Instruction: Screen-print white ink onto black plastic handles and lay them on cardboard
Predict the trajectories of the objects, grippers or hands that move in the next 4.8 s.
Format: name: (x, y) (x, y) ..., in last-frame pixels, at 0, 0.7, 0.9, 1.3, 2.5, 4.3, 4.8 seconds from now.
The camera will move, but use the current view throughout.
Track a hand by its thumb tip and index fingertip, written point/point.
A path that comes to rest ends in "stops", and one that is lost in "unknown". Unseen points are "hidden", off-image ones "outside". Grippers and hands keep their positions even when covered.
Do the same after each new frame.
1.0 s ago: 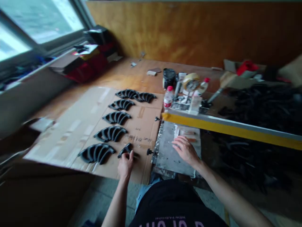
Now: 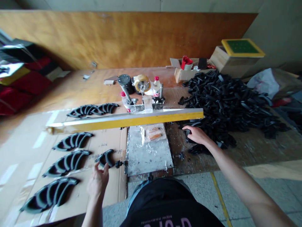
screen-printing frame with yellow edge: (134, 119) (134, 119) (138, 119) (140, 149) (142, 150) (135, 120) (135, 120)
curved black plastic handle: (103, 160) (99, 161) (97, 162) (92, 164) stops
curved black plastic handle: (187, 132) (147, 135) (143, 137) hidden hidden hidden (69, 176)
curved black plastic handle: hidden hidden hidden hidden hidden (179, 133) (149, 133)
left hand: (108, 163)/(100, 162) (112, 143)/(109, 139) (93, 121)/(107, 119) (112, 143)/(121, 141) (124, 148)/(125, 142) unknown
right hand: (189, 135)/(183, 130) (153, 135)/(150, 133) (144, 142)/(140, 134) unknown

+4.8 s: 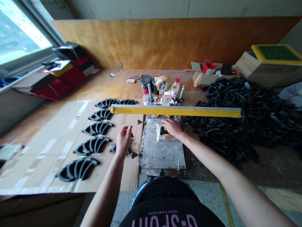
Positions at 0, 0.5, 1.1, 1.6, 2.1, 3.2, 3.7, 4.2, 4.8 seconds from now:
screen-printing frame with yellow edge: (174, 111) (167, 136) (165, 143) (165, 144) (175, 111) (180, 109) (180, 109) (167, 139) (166, 144)
small ink-covered squeegee: hidden (189, 117) (165, 131) (166, 128) (183, 118) hidden hidden (191, 120) (165, 130)
curved black plastic handle: (166, 131) hidden hidden hidden (168, 131) (112, 153) (111, 153) stops
curved black plastic handle: hidden hidden hidden hidden hidden (205, 130) (166, 131) hidden hidden
left hand: (132, 124)/(133, 124) (133, 127)/(141, 128) (145, 143)/(144, 139) (144, 142)/(143, 138) (130, 111)/(139, 112) (115, 153)/(118, 162) (127, 131)/(128, 136) (130, 132)/(140, 134) (144, 148)/(143, 142)
right hand: (163, 127)/(160, 123) (188, 116)/(186, 113) (168, 131)/(166, 132) (165, 130)/(163, 127) (182, 118)/(182, 117) (203, 134)/(204, 131) (169, 133)/(167, 131) (187, 122)/(185, 119) (168, 130)/(166, 132)

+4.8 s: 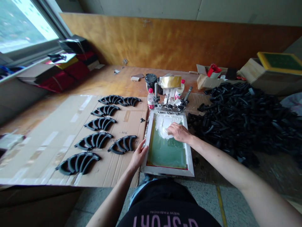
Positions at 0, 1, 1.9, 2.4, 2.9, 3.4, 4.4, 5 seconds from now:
screen-printing frame with yellow edge: (168, 144) (180, 122) (192, 111) (192, 111) (172, 138) (168, 144) (177, 131) (199, 112)
small ink-covered squeegee: (168, 131) hidden hidden hidden (194, 121) (167, 124) (196, 110) hidden
curved black plastic handle: hidden (170, 133) (109, 160) (110, 155) stops
curved black plastic handle: hidden hidden (208, 132) (172, 133) hidden hidden hidden (170, 131)
left hand: (147, 147)/(145, 140) (140, 114)/(144, 111) (112, 157)/(118, 160) (130, 126)/(134, 127) (140, 126)/(146, 126) (148, 143)/(146, 137) (139, 119)/(145, 120) (158, 143)/(162, 146)
right hand: (172, 131)/(170, 132) (185, 121)/(186, 123) (210, 131)/(206, 132) (178, 134)/(174, 132) (193, 122)/(189, 118) (170, 126)/(168, 127) (191, 110)/(191, 108) (174, 133)/(171, 131)

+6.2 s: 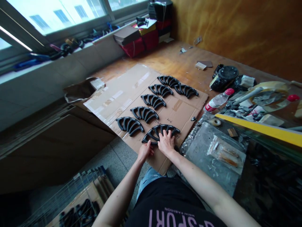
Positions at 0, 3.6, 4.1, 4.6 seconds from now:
curved black plastic handle: (173, 131) hidden (198, 108) (198, 108)
curved black plastic handle: (167, 130) hidden (193, 106) (193, 106)
curved black plastic handle: (161, 130) hidden (190, 104) (190, 104)
curved black plastic handle: (155, 133) hidden (186, 104) (186, 104)
curved black plastic handle: (150, 140) hidden (181, 102) (181, 102)
curved black plastic handle: hidden outside (254, 171) (230, 156)
right hand: (159, 141)/(159, 135) outside (262, 181)/(256, 170) (232, 162)/(229, 152)

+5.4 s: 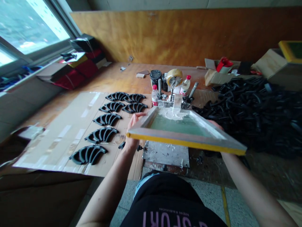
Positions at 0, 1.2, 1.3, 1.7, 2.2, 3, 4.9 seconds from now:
screen-printing frame with yellow edge: (178, 127) (171, 140) (171, 140) (171, 140) (171, 140) (190, 107) (176, 135)
small ink-covered squeegee: hidden (178, 119) (179, 117) (172, 121) (171, 126) hidden (198, 118)
curved black plastic handle: hidden hidden hidden hidden hidden (173, 128) (127, 144)
left hand: (137, 116)/(144, 117) (150, 140)/(150, 136) (150, 140)/(150, 136) (150, 140)/(150, 136) (150, 140)/(150, 136) (143, 105)/(149, 104) (141, 124)/(149, 126)
right hand: (205, 124)/(203, 121) (180, 121)/(179, 122) (181, 119)/(180, 120) (174, 122)/(171, 122) (176, 128)/(172, 128) (184, 124)/(184, 122) (195, 117)/(192, 115)

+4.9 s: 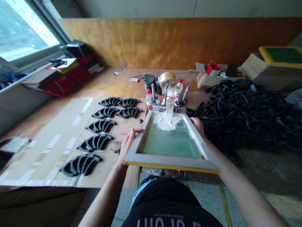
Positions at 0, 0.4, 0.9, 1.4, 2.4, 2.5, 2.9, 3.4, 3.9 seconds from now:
screen-printing frame with yellow edge: (170, 139) (167, 143) (167, 144) (171, 131) (174, 113) (174, 113) (174, 113) (169, 138) (167, 142)
small ink-covered squeegee: (192, 120) (167, 118) (167, 133) (189, 110) hidden hidden hidden hidden (166, 132)
curved black plastic handle: hidden hidden hidden hidden (194, 134) (195, 134) (168, 133) hidden hidden
left hand: (135, 129)/(144, 130) (147, 145)/(144, 139) (146, 145)/(145, 140) (130, 122)/(141, 120) (120, 157)/(124, 164) (122, 156)/(123, 165) (135, 127)/(137, 130) (134, 129)/(142, 128) (147, 144)/(145, 139)
right hand: (189, 119)/(186, 117) (168, 122)/(167, 121) (170, 134)/(167, 134) (186, 110)/(185, 107) (194, 139)/(192, 136) (194, 137)/(192, 134) (166, 132)/(165, 132) unknown

